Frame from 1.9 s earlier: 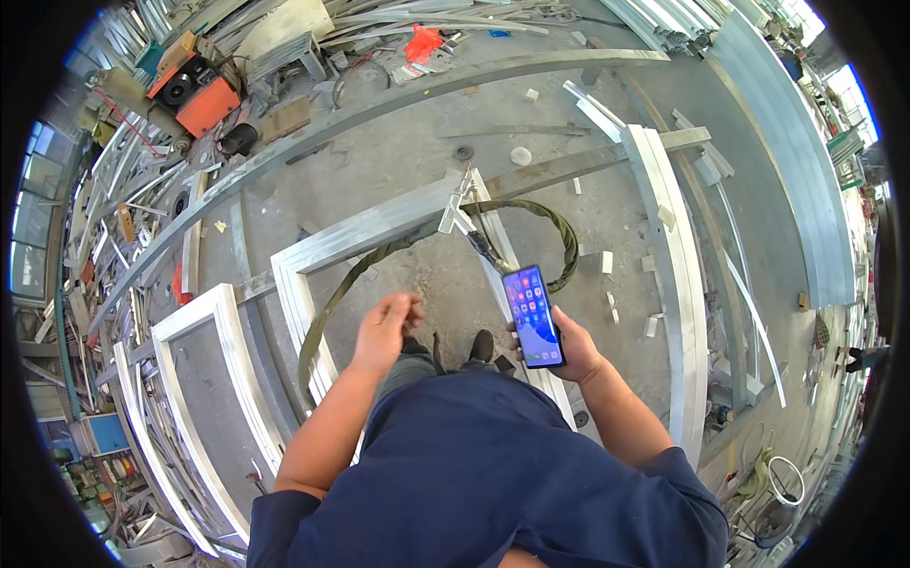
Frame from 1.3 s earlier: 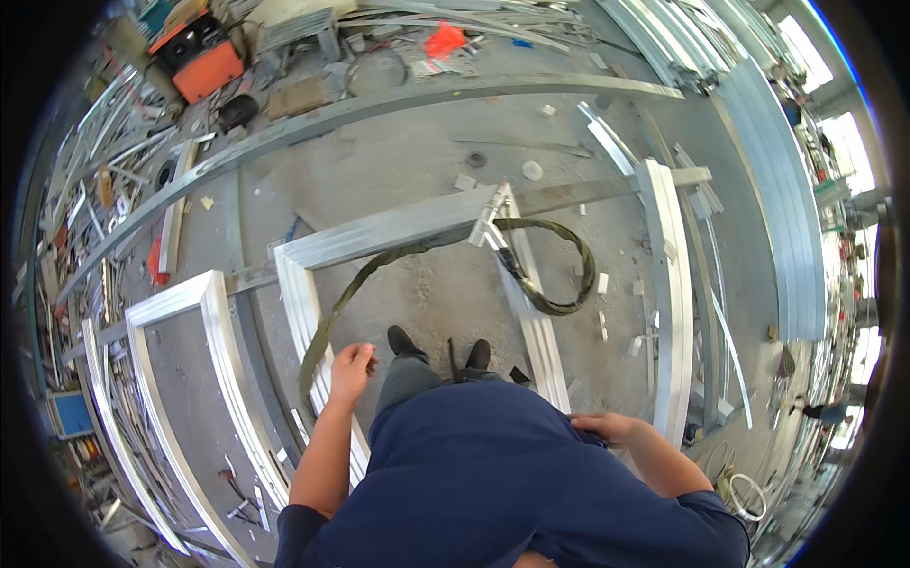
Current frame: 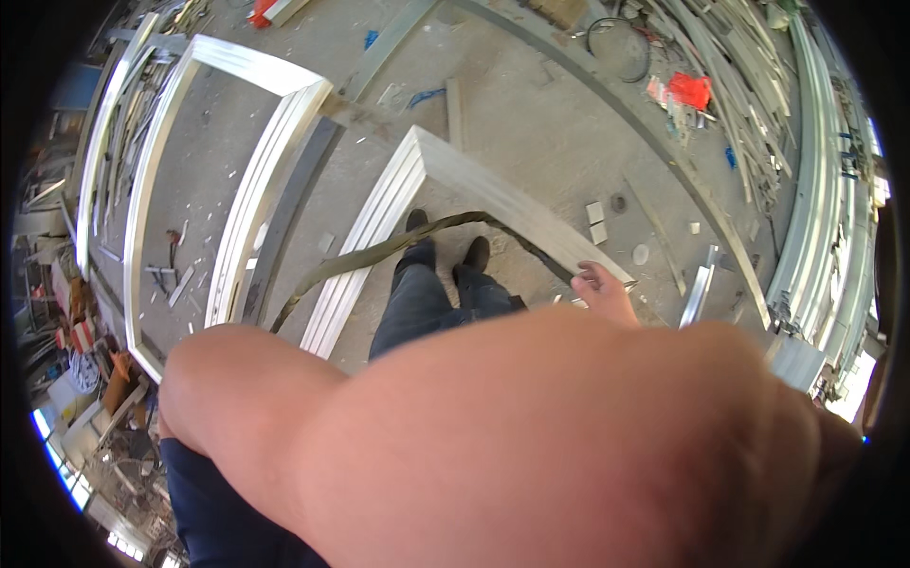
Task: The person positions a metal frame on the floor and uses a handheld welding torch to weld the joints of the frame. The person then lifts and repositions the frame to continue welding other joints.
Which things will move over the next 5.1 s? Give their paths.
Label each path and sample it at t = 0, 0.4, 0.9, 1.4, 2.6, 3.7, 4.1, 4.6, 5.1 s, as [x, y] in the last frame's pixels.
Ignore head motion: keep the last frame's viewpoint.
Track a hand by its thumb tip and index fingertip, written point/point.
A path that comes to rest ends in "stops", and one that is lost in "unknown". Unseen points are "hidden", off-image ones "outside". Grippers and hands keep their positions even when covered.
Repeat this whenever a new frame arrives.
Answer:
silver handheld welding torch: [598, 303] [598, 303] [598, 303] [598, 303] [598, 303] [598, 303] [588, 318] [622, 230] [503, 77]
rectangular silver metal frame: [491, 192] [491, 192] [491, 192] [491, 192] [470, 190] [500, 216] [500, 220] [502, 213] [465, 181]
left hand: [666, 452]/[644, 395] [477, 348]/[498, 294] [242, 310]/[266, 299] [369, 275]/[371, 278] [417, 156]/[410, 155] [388, 153]/[376, 165] [381, 152]/[369, 164] [387, 154]/[376, 165] [415, 163]/[401, 169]
right hand: [574, 279]/[580, 265] [558, 296]/[567, 281] [551, 302]/[559, 293] [519, 273]/[531, 264] [476, 182]/[489, 181] [569, 333]/[594, 326] [570, 342]/[584, 340] [605, 270]/[613, 269] [531, 89]/[502, 106]

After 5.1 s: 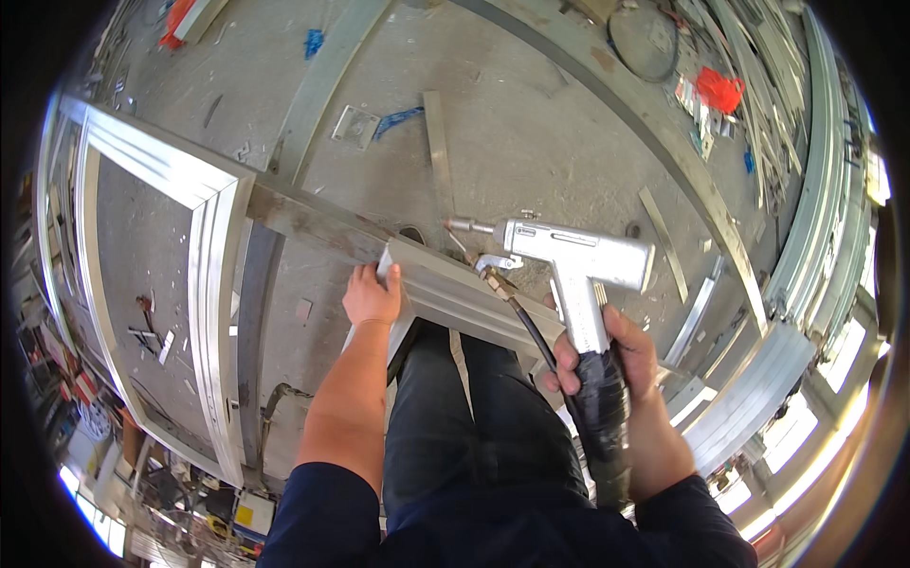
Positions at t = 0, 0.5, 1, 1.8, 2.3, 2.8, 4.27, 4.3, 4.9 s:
silver handheld welding torch: [579, 291] [467, 229] [420, 204] [425, 192] [425, 196] [417, 190] [388, 186] stops
left hand: [393, 266]/[375, 266] [280, 212]/[261, 208] [216, 154]/[175, 176] [208, 167]/[174, 179] stops
right hand: [618, 302]/[558, 310] [541, 238]/[475, 251] [493, 210]/[446, 237] [499, 219]/[456, 241] [499, 218]/[455, 241] [492, 216]/[453, 237] [455, 188]/[429, 226] stops

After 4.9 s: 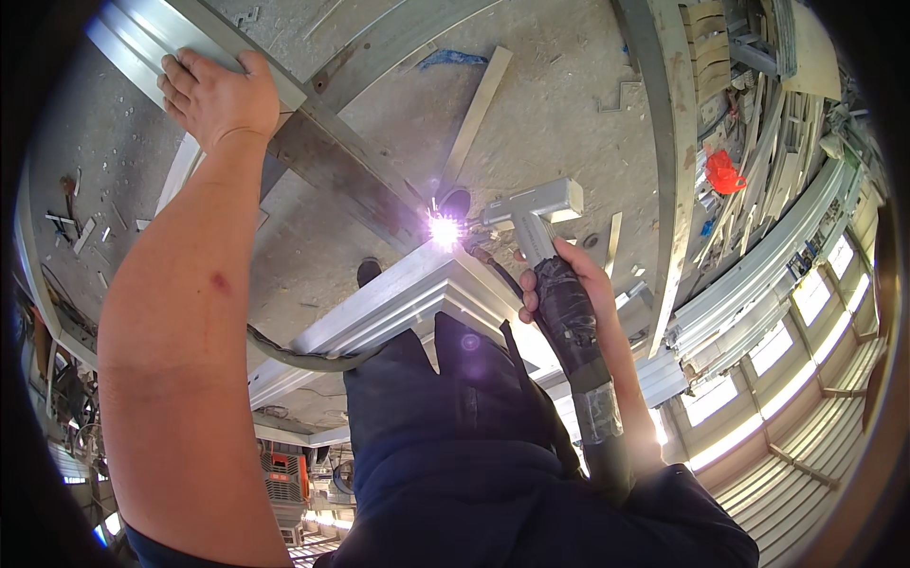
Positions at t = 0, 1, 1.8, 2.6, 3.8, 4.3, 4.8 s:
silver handheld welding torch: [537, 241] [537, 244] [539, 246] [541, 250] [542, 254] stops
right hand: [563, 240]/[520, 255] [564, 244]/[524, 259] [565, 245]/[523, 262] [567, 248]/[524, 262] [568, 253]/[530, 268] stops

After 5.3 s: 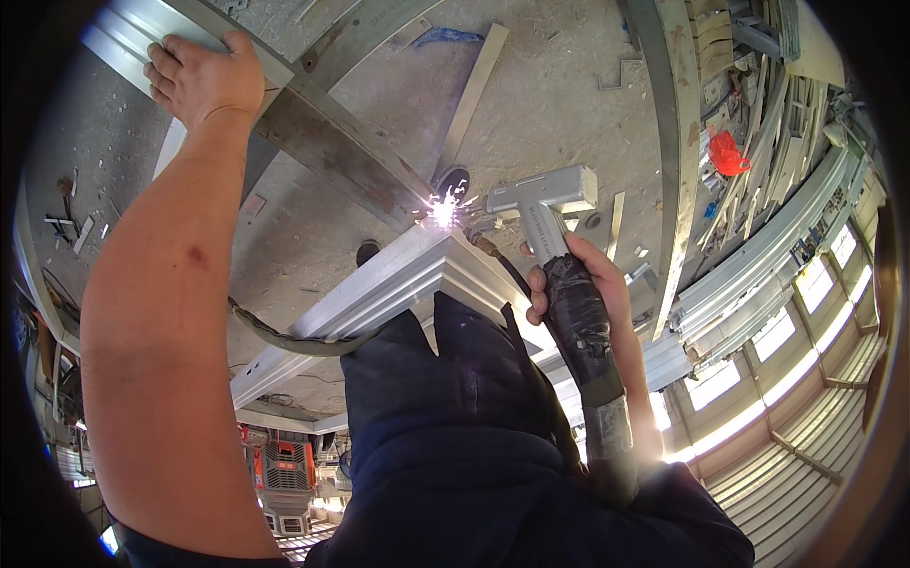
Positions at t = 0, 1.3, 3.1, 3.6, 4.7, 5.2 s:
silver handheld welding torch: [546, 236] [549, 242] [554, 251] [554, 252] [556, 258] [557, 261]
right hand: [576, 234]/[525, 248] [579, 239]/[529, 253] [586, 248]/[533, 262] [587, 249]/[534, 263] [589, 255]/[537, 268] [589, 258]/[538, 270]

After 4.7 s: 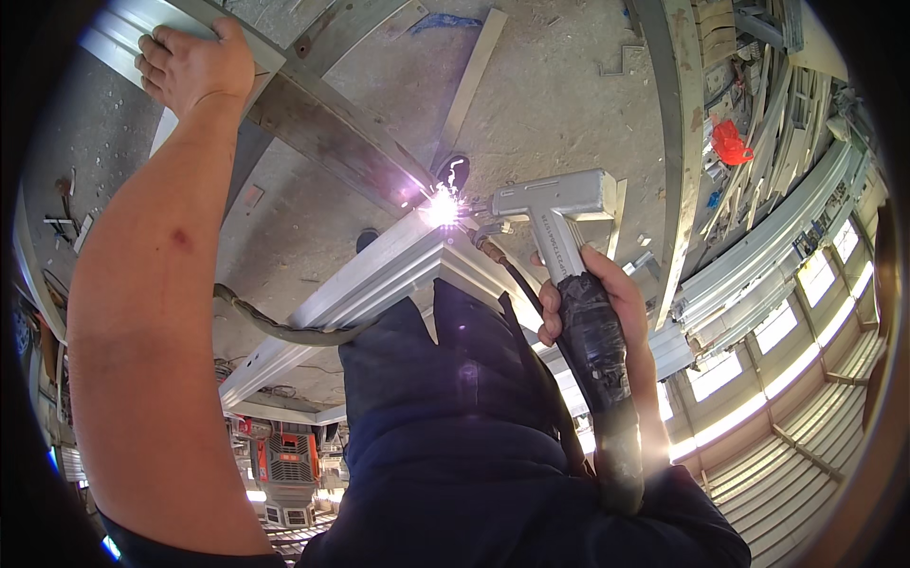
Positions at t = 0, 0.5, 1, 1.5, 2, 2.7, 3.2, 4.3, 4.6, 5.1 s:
silver handheld welding torch: [559, 248] [560, 252] [560, 252] [591, 240] [562, 237] [558, 234] [556, 234] [558, 235] [561, 239] [566, 244]
right hand: [592, 246]/[539, 258] [593, 249]/[540, 261] [594, 250]/[539, 262] [619, 247]/[560, 244] [584, 244]/[542, 241] stops

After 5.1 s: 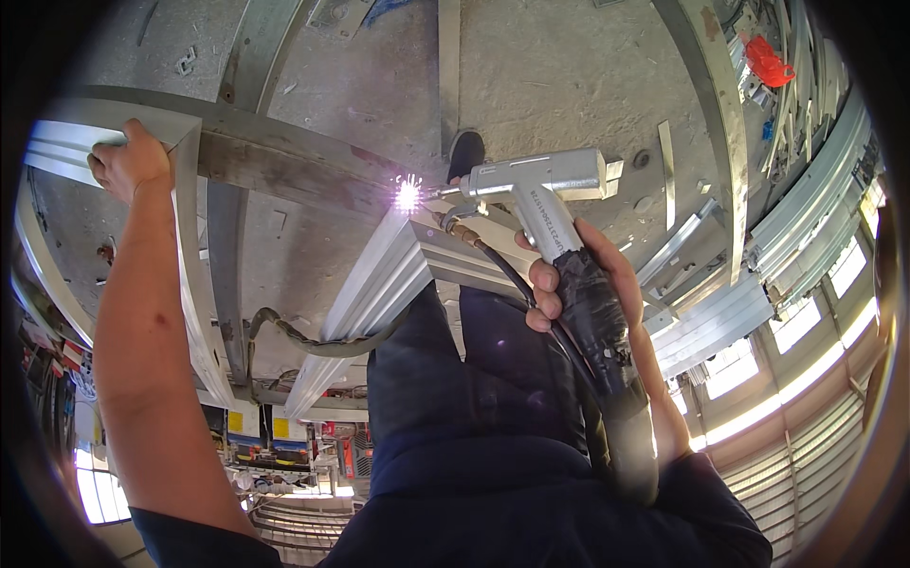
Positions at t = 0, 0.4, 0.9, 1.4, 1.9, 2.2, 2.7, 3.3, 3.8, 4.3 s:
silver handheld welding torch: [549, 223] [553, 232] [559, 245] [567, 256] [449, 146] [506, 144] [510, 127] [574, 209] [564, 221] [567, 212]
left hand: [128, 118]/[98, 146] [129, 118]/[101, 144] [129, 118]/[98, 145] [131, 116]/[100, 143] [142, 110]/[102, 139] [145, 109]/[105, 138] [139, 117]/[101, 145] [134, 124]/[99, 150] [137, 122]/[102, 149] [426, 362]/[426, 315]
right hand: [585, 221]/[524, 237] [590, 229]/[529, 245] [596, 242]/[533, 259] [606, 250]/[536, 266] [494, 124]/[445, 178] [538, 120]/[479, 167] [553, 121]/[471, 146] [610, 213]/[538, 213] [601, 229]/[531, 219] [601, 220]/[536, 214]

